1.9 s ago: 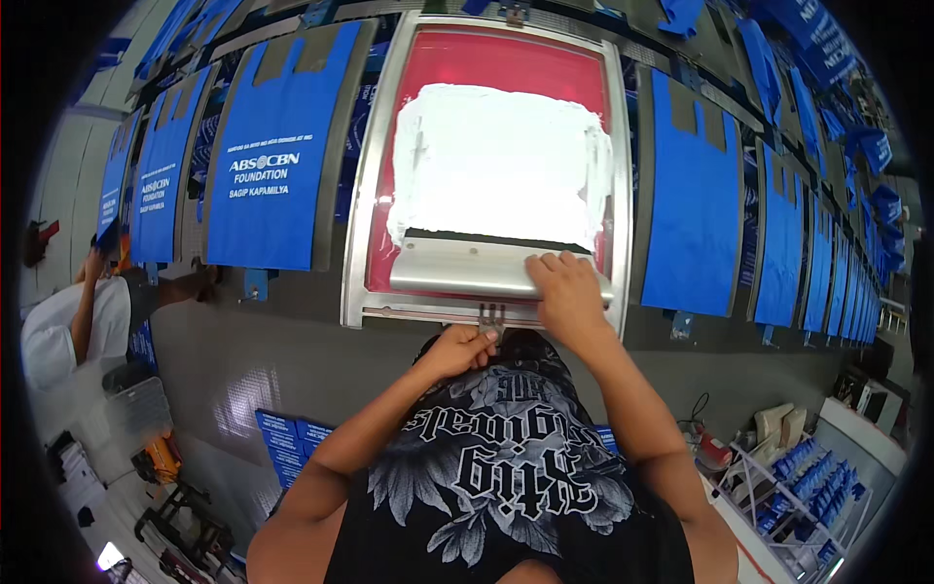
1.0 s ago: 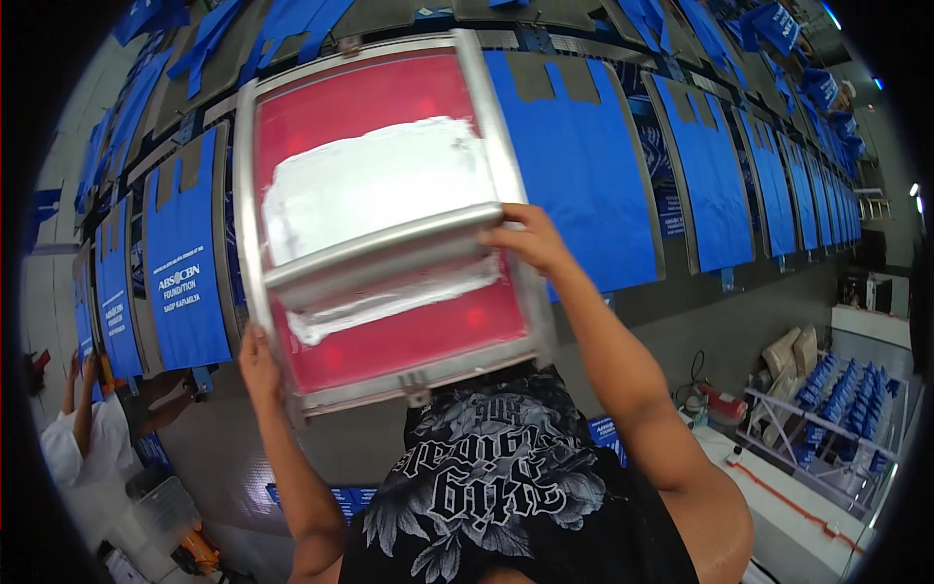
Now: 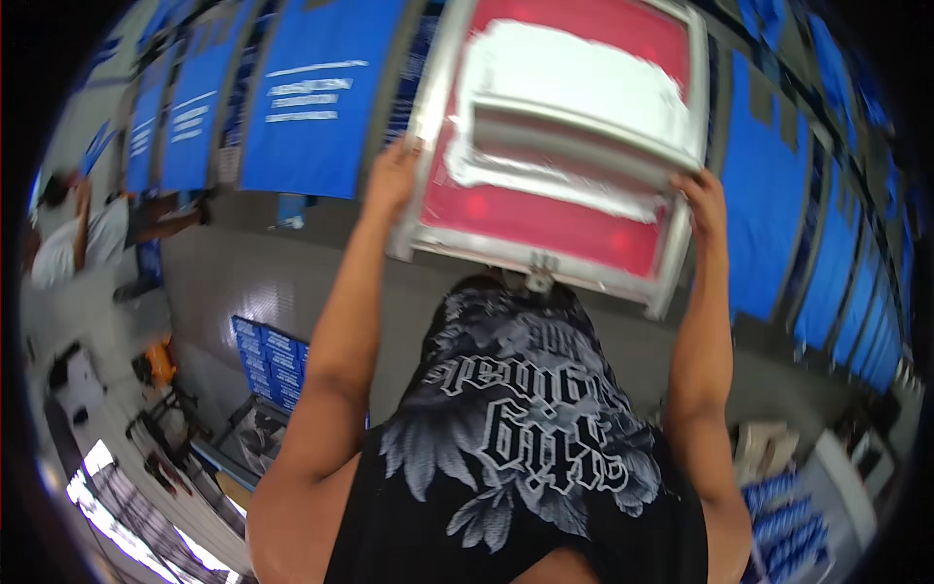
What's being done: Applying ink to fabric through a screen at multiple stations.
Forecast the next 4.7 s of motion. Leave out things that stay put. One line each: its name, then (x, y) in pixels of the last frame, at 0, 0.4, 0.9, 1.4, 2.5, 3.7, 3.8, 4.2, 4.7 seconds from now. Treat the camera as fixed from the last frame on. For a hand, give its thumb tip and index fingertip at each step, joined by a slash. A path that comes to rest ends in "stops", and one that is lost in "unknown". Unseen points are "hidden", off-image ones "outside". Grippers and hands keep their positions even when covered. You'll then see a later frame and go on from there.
metal screen-printing frame with red mesh: (562, 128) (569, 129) (566, 122) (572, 112) stops
metal-handled squeegee: (576, 147) (580, 144) (588, 171) (639, 206) (594, 190) (560, 208) (558, 223) (588, 84) (593, 71)
left hand: (422, 140)/(418, 134) (429, 134)/(422, 129) (436, 155)/(419, 138) (387, 275)/(386, 282) (378, 260)/(374, 260) (470, 203)/(483, 175) (471, 220)/(484, 193) (511, 75)/(510, 61) (522, 65)/(517, 52)
right hand: (676, 181)/(675, 166) (672, 180)/(672, 166) (677, 196)/(679, 178) (696, 228)/(699, 208) (668, 213)/(670, 188) (646, 239)/(639, 211) (640, 257)/(633, 229) (666, 128)/(654, 109) (672, 119)/(657, 98)

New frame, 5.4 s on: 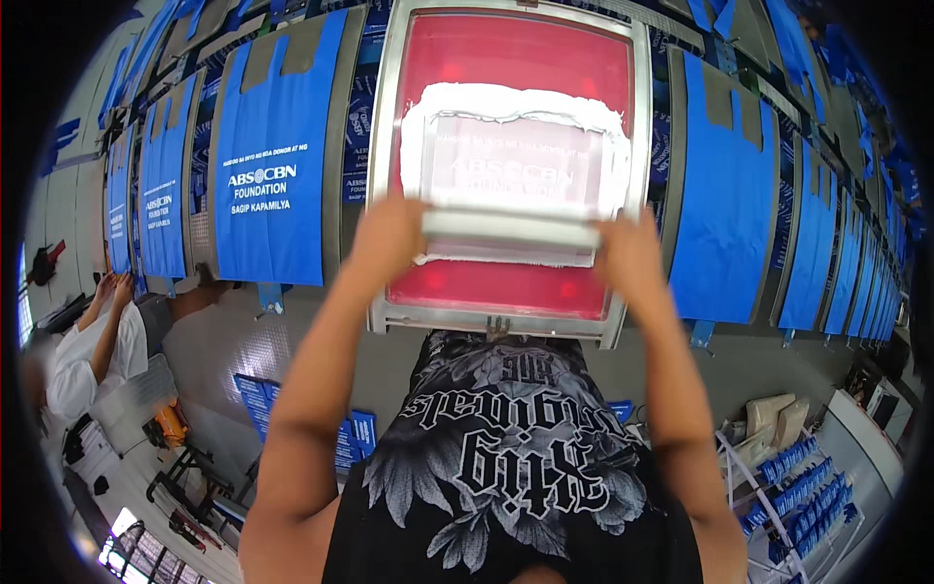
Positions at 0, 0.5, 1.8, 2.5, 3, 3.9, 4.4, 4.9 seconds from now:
metal screen-printing frame with red mesh: (512, 165) (512, 165) (520, 160) (514, 163) (649, 196) (696, 216) (695, 221) (697, 210)
metal-handled squeegee: (511, 232) (514, 104) (513, 293) (649, 178) (780, 233) (786, 229) (781, 235) (792, 228)
left hand: (430, 225)/(433, 204) (441, 107)/(422, 81) (512, 339)/(504, 360) (359, 223)/(345, 215) (556, 245)/(534, 216) (629, 239)/(603, 224) (627, 237)/(601, 221) (665, 298)/(650, 283)
right hand: (607, 241)/(591, 217) (616, 120)/(598, 101) (573, 318)/(555, 291) (648, 207)/(640, 194) (779, 270)/(766, 252) (785, 253)/(774, 239) (781, 254)/(771, 241) (792, 259)/(786, 242)

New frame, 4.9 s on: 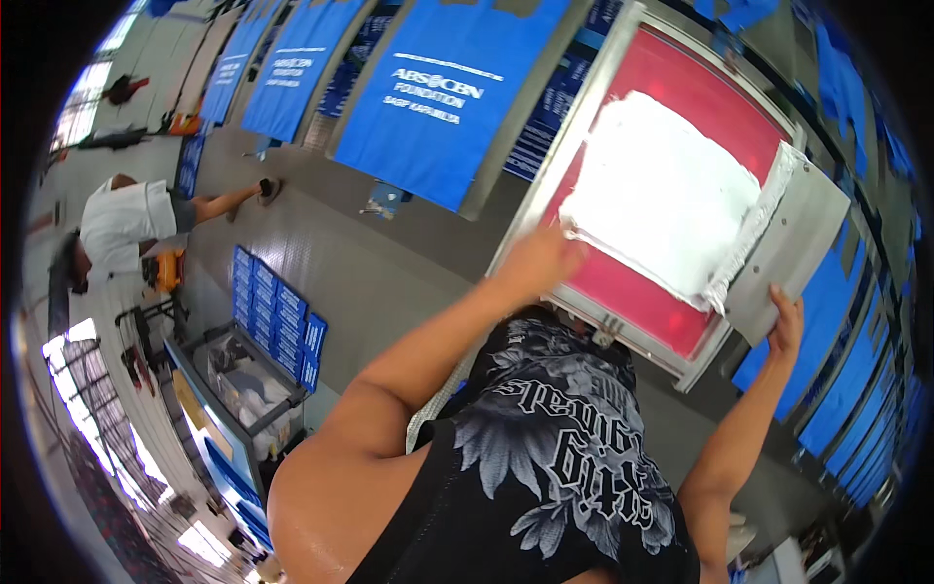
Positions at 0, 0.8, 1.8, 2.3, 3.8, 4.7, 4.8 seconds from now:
metal-handled squeegee: (781, 245) (689, 146) (634, 285) (634, 282) (687, 118) (653, 245) (659, 230)
left hand: (576, 256)/(564, 236) (637, 120)/(644, 90) (559, 243)/(579, 227) (554, 243)/(577, 227) (600, 346)/(586, 361) (574, 304)/(553, 304) (540, 229)/(527, 225)
right hand: (773, 282)/(772, 265) (745, 192)/(742, 169) (699, 323)/(696, 297) (702, 324)/(697, 293) (743, 154)/(732, 128) (707, 294)/(714, 275) (711, 275)/(713, 260)

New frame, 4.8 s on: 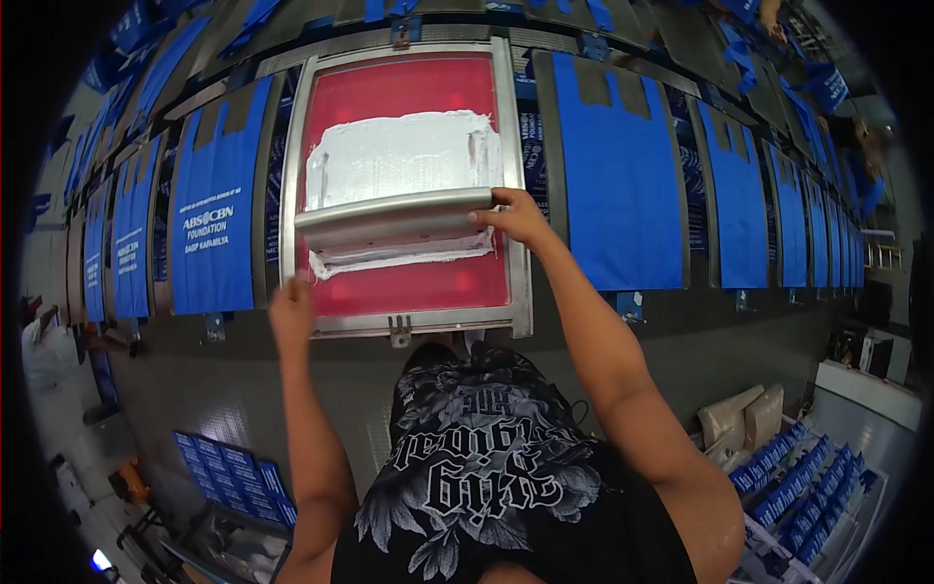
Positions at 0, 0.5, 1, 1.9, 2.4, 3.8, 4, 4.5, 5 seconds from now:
metal screen-printing frame with red mesh: (404, 185) (515, 191) (601, 192) stops
metal-handled squeegee: (397, 222) (531, 225) (620, 215) (622, 254) (615, 160) (633, 262) (615, 157) (616, 184) (604, 126)
left hand: (309, 285)/(306, 289) (389, 261)/(375, 253) (521, 237)/(500, 231) (592, 258)/(580, 229) (565, 180)/(569, 158) (576, 270)/(586, 250) (571, 169)/(564, 155) (565, 197)/(564, 176) (607, 285)/(587, 293)
right hand: (469, 222)/(471, 208) (615, 223)/(612, 208) (684, 218)/(680, 207) (691, 256)/(683, 242) (666, 180)/(659, 167) (682, 261)/(670, 246) (668, 181)/(657, 169) (669, 202)/(659, 188) (664, 138)/(651, 121)

